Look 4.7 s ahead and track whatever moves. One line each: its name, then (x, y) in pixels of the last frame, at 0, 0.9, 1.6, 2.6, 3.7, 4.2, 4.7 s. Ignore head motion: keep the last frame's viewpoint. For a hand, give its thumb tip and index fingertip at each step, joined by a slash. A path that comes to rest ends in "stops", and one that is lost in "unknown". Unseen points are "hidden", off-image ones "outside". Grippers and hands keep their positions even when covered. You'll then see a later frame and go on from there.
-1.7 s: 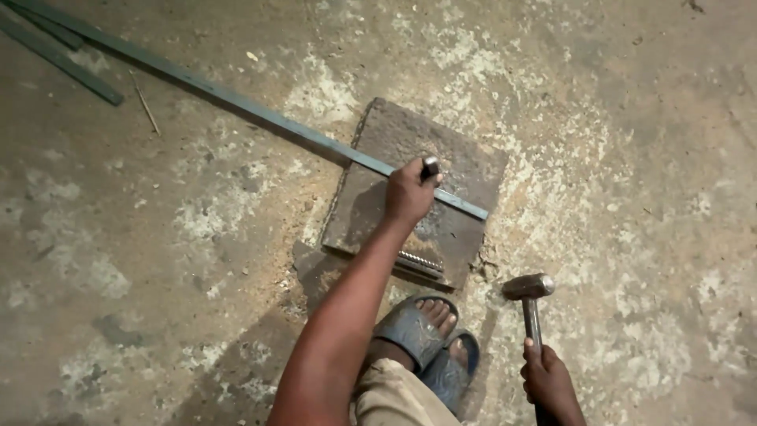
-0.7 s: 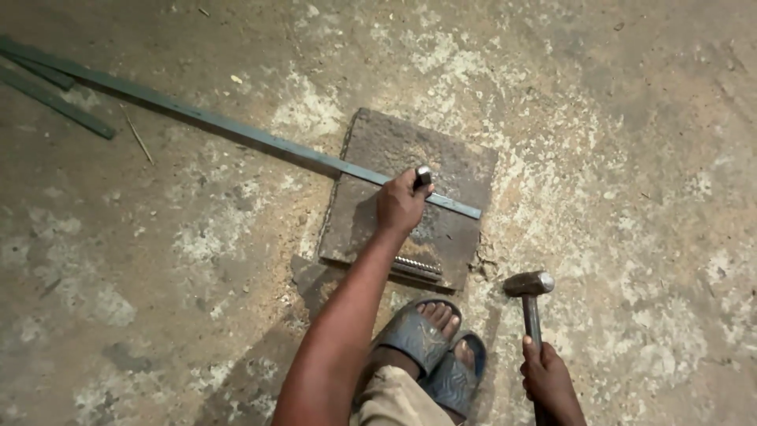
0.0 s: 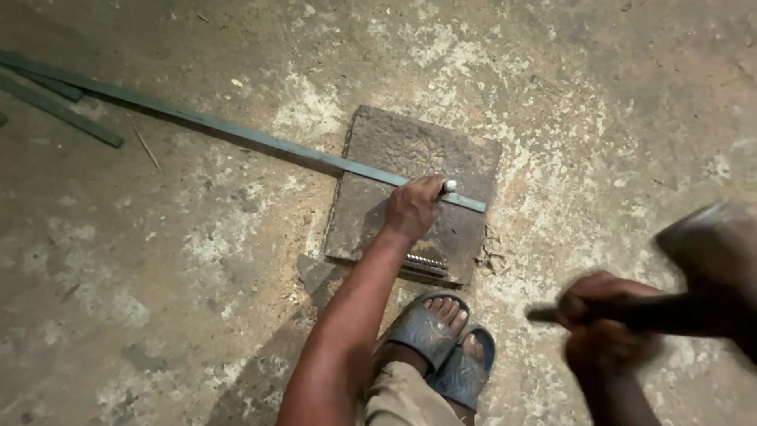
short sledge hammer: (698, 305) (485, 269) (485, 270) (597, 204) (482, 274) (485, 279) (489, 283)
steel punch: (444, 189) (392, 167) (397, 168) (422, 183) (457, 186) (399, 181) (404, 181)
long grey-blue flat metal bar: (207, 121) (207, 121) (207, 121) (207, 121) (232, 139) (244, 143) (244, 143)
left hand: (434, 191)/(439, 187) (403, 171)/(394, 165) (409, 172)/(402, 169) (417, 185)/(419, 172) (459, 193)/(454, 190) (412, 184)/(404, 179) (417, 187)/(407, 181)
right hand: (610, 321)/(587, 294) (490, 299)/(490, 320) (489, 300)/(490, 320) (556, 267)/(537, 267) (487, 311)/(490, 332) (490, 314)/(493, 334) (492, 317)/(495, 337)

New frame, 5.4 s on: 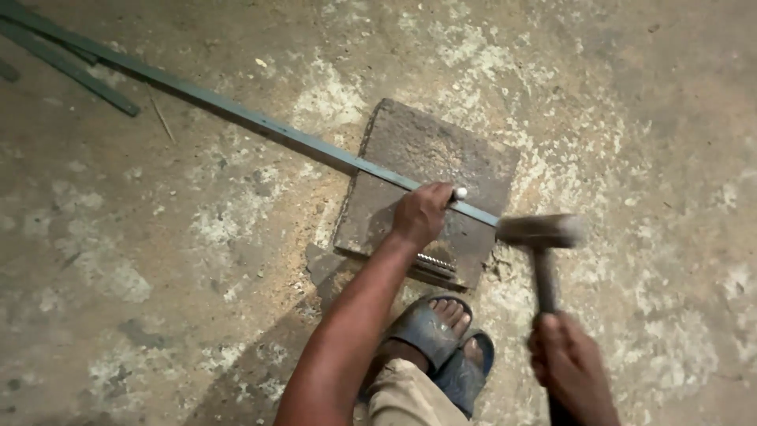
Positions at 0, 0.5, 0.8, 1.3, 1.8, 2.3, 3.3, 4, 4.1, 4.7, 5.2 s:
short sledge hammer: (542, 262) (512, 246) (494, 289) (491, 291) (493, 291) (683, 314) (491, 293) (485, 289) (488, 291) (491, 294) (698, 301)
steel punch: (454, 195) (439, 187) (398, 171) (413, 179) (415, 180) (438, 195) (503, 215) (440, 192) (442, 194) (447, 194) (469, 208)
long grey-blue flat metal bar: (282, 128) (282, 128) (282, 128) (282, 128) (282, 128) (282, 128) (331, 155) (340, 160) stops
left hand: (443, 196)/(451, 188) (439, 191)/(440, 186) (408, 174)/(401, 168) (426, 185)/(418, 178) (428, 185)/(420, 181) (429, 193)/(436, 186) (495, 208)/(498, 211) (449, 199)/(443, 190) (451, 201)/(445, 191) (457, 202)/(446, 197) (455, 209)/(467, 205)
right hand: (548, 320)/(538, 337) (513, 291)/(516, 308) (495, 325)/(496, 347) (493, 324)/(498, 347) (495, 326)/(498, 347) (587, 324)/(556, 306) (492, 325)/(493, 347) (489, 322)/(489, 342) (490, 324)/(490, 343) (492, 328)/(493, 347) (645, 343)/(604, 318)

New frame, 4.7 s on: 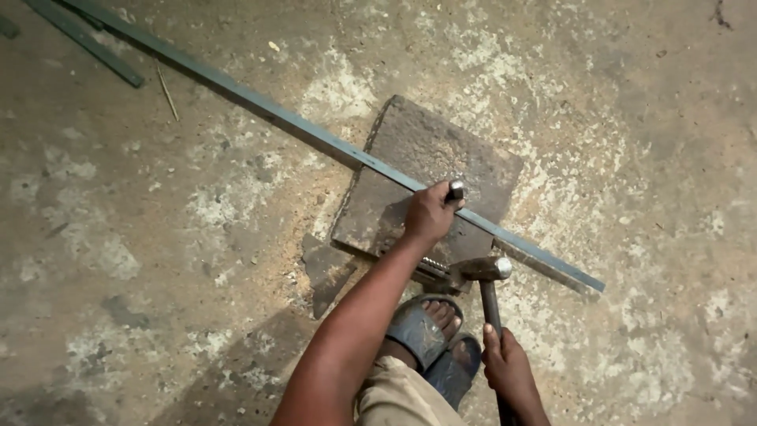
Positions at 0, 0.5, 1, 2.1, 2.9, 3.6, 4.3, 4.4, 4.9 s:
short sledge hammer: (488, 295) (708, 315) (507, 278) (488, 291) (499, 225) (481, 291) (489, 293) stops
steel punch: (454, 192) (475, 207) (430, 177) (438, 184) (452, 198) (482, 210) (436, 184) stops
long grey-blue flat metal bar: (350, 150) (350, 150) (350, 150) (350, 150) (350, 150) (370, 162) (385, 165) stops
left hand: (463, 200)/(453, 194) (461, 207)/(473, 204) (441, 182)/(434, 183) (450, 192)/(439, 186) (451, 200)/(455, 197) (479, 213)/(481, 204) (447, 190)/(438, 186) stops
right hand: (487, 328)/(487, 347) (653, 353)/(611, 326) (509, 316)/(498, 333) (488, 324)/(486, 344) (503, 269)/(508, 283) (478, 325)/(478, 349) (486, 326)/(486, 347) stops

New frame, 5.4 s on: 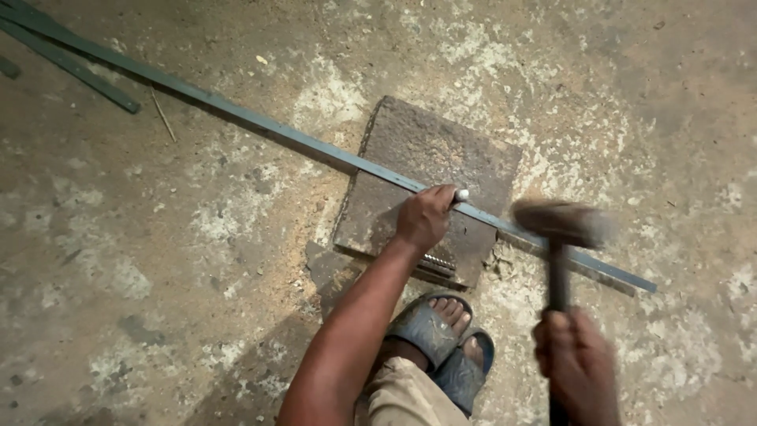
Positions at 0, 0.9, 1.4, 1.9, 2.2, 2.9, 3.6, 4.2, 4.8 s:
short sledge hammer: (558, 256) (494, 289) (488, 290) (491, 282) (673, 286) (497, 287) (492, 293) stops
steel punch: (455, 198) (409, 176) (415, 179) (429, 184) (441, 191) (489, 219) (426, 189) (427, 188) (445, 192)
long grey-blue flat metal bar: (381, 173) (381, 173) (381, 173) (381, 173) (381, 173) (393, 176) stops
left hand: (447, 198)/(451, 195) (421, 180)/(414, 174) (429, 184)/(419, 181) (429, 184)/(429, 183) (432, 191)/(436, 187) (480, 222)/(481, 216) (437, 191)/(428, 191) (440, 189)/(432, 188) (448, 196)/(444, 186)
right hand: (555, 318)/(543, 325) (495, 325)/(495, 345) (488, 324)/(494, 340) (496, 321)/(495, 342) (615, 337)/(586, 303) (498, 325)/(506, 342) (494, 328)/(503, 340) stops

